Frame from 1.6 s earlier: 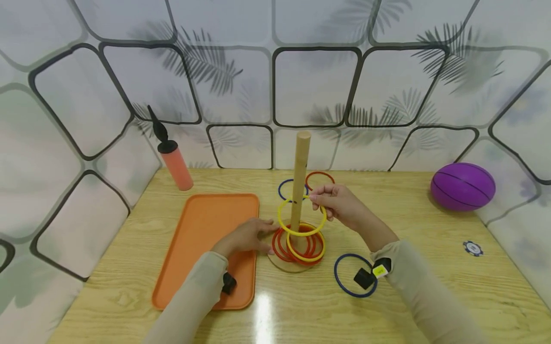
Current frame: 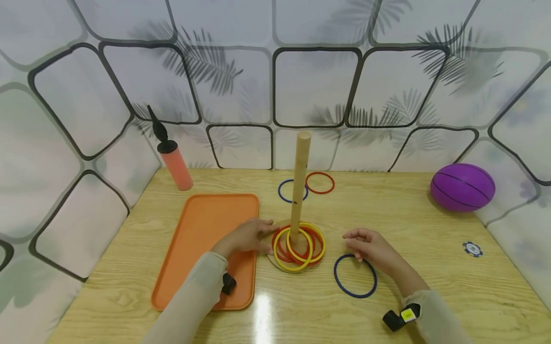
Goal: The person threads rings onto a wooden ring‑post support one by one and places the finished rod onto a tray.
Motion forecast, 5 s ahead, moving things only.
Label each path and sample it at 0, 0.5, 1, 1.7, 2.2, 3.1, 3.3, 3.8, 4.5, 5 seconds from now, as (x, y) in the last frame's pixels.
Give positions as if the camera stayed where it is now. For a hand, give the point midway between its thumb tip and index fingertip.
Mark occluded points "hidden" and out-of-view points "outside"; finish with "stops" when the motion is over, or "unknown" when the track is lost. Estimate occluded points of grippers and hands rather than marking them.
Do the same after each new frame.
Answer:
blue plastic ring: (355, 275) (355, 275) (355, 276) (358, 274) (364, 258) (379, 189) (372, 173) (333, 152) (308, 176) (302, 206)
right hand: (344, 239) (360, 251) (356, 256) (362, 256) (372, 245) (391, 175) (385, 158) (348, 136) (322, 160) (314, 189)

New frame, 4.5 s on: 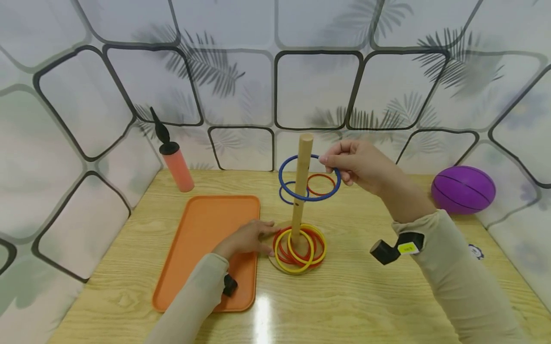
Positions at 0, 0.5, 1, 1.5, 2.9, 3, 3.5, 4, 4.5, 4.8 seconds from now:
blue plastic ring: (310, 178) (303, 207) (305, 232) (307, 241) (305, 245) stops
red plastic ring: (321, 184) (321, 184) (321, 184) (321, 184) (321, 184) (321, 184) (321, 184) (322, 188) (328, 198) (335, 202)
right hand: (323, 162) (316, 191) (315, 215) (318, 227) (334, 210) (332, 207) (324, 195) (323, 201) (329, 211) (336, 213)

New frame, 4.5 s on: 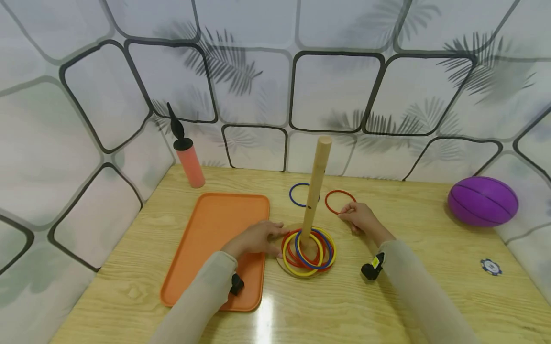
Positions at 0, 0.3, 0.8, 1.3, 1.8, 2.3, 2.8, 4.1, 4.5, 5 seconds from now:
red plastic ring: (340, 202) (348, 207) (367, 216) (365, 216) (372, 192) (372, 158) (358, 148) (315, 222) (314, 236) (314, 246)
right hand: (340, 215) (347, 217) (370, 206) (375, 202) (382, 176) (383, 143) (367, 132) (324, 206) (322, 221) (324, 230)

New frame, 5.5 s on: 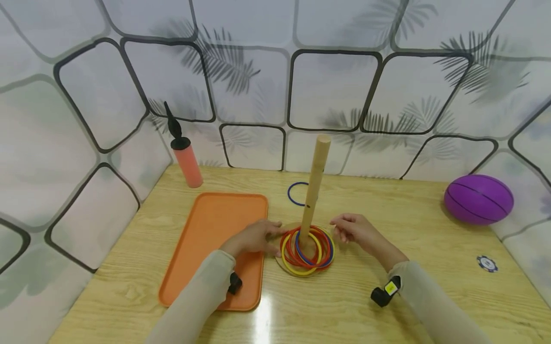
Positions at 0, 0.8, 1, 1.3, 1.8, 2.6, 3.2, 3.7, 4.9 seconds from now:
blue plastic ring: (302, 194) (302, 194) (302, 194) (303, 195) (316, 205) (349, 218) (367, 242) (385, 212) (343, 152)
right hand: (331, 223) (316, 208) (313, 203) (312, 207) (318, 219) (351, 220) (374, 224) (390, 195) (354, 136)

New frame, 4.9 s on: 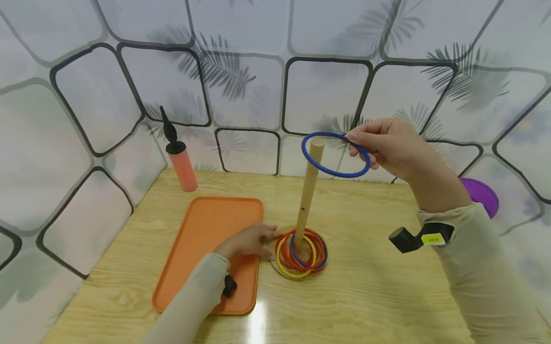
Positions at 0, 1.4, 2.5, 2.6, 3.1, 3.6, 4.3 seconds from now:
blue plastic ring: (337, 155) (308, 242) (309, 250) stops
left hand: (279, 245) (280, 245) (280, 245) (280, 245) (280, 245) (267, 232) (180, 240)
right hand: (347, 140) (319, 227) (335, 236) (336, 231) (314, 200) (301, 201) (300, 202)

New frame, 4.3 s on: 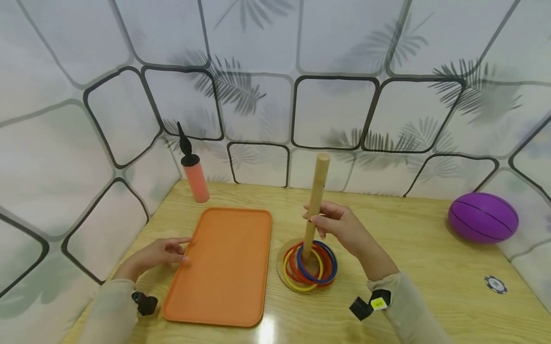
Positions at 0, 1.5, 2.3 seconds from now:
yellow plastic ring: (303, 269) (329, 266) (316, 268)
blue plastic ring: (317, 264) (345, 260) (330, 263)
red plastic ring: (313, 261) (340, 258) (325, 261)
blue plastic ring: (317, 262) (345, 257) (330, 261)
wooden ring post with round base: (313, 213) (345, 204) (327, 212)
orange plastic tray: (223, 263) (287, 270) (317, 276)
left hand: (192, 248) (252, 256) (277, 261)
right hand: (307, 212) (341, 202) (321, 208)

